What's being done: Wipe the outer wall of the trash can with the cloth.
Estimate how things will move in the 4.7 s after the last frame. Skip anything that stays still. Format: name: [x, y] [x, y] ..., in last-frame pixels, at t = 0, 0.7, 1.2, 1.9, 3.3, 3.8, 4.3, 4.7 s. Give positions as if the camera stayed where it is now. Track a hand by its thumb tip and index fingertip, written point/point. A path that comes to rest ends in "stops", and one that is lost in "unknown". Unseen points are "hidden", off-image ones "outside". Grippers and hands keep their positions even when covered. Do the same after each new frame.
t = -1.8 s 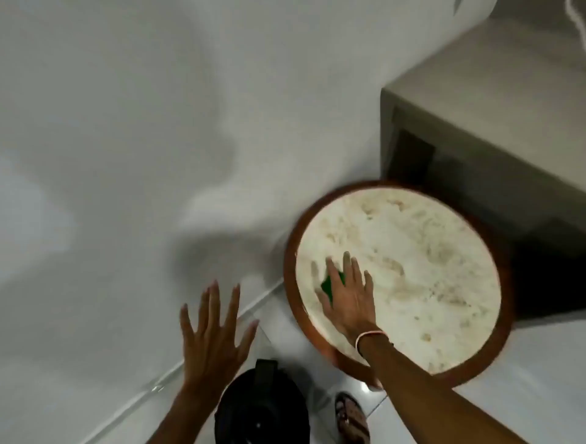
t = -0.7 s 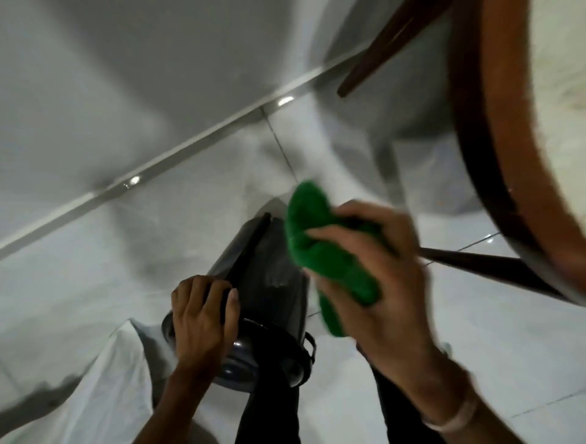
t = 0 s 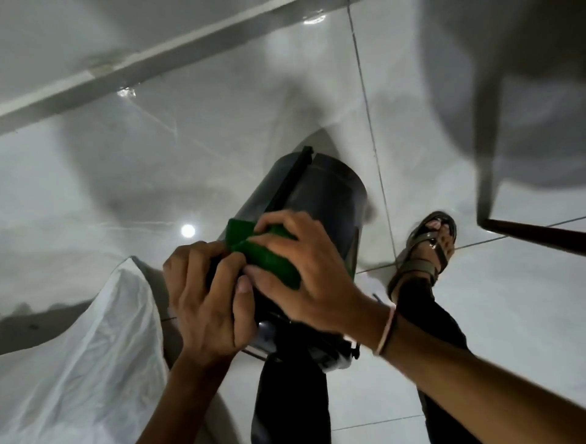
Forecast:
green cloth: [262, 251] [341, 195] [325, 215] [332, 187] hidden hidden [367, 247] [383, 216]
black pedal trash can: [293, 252] [303, 259] [297, 269] [294, 271] hidden hidden [297, 253] [303, 272]
left hand: [232, 269]/[235, 262] [296, 264]/[290, 258] [294, 290]/[288, 276] [267, 292]/[266, 278] unknown
right hand: [245, 258]/[246, 237] [327, 185]/[334, 179] [310, 200]/[313, 192] [324, 165]/[331, 162] unknown

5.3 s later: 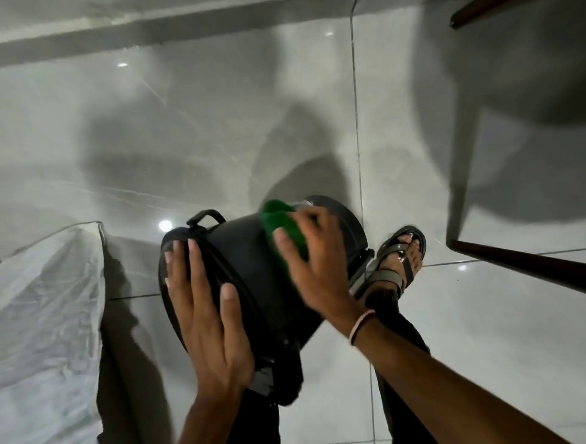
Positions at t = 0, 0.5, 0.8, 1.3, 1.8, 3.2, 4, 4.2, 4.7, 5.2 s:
green cloth: [284, 231] [318, 232] [284, 243] [302, 224] [276, 271] [285, 236] [305, 304] [364, 259] [327, 244] [432, 129]
black pedal trash can: [261, 284] [263, 273] [254, 272] [243, 264] [245, 283] [261, 305] [272, 305] [278, 298] [263, 284] [265, 217]
left hand: [219, 284]/[190, 243] [211, 258]/[203, 218] [204, 255]/[200, 215] [198, 258]/[195, 214] [227, 303]/[210, 252] [225, 314]/[198, 271] [238, 314]/[251, 277] [272, 312]/[279, 296] [245, 266]/[229, 289] [236, 126]/[229, 165]
right hand: [278, 226]/[285, 215] [315, 238]/[323, 230] [286, 247]/[293, 232] [304, 203]/[305, 209] [268, 274]/[269, 253] [276, 227]/[278, 221] [298, 308]/[305, 279] [359, 246]/[367, 228] [323, 239]/[329, 220] [478, 114]/[430, 96]

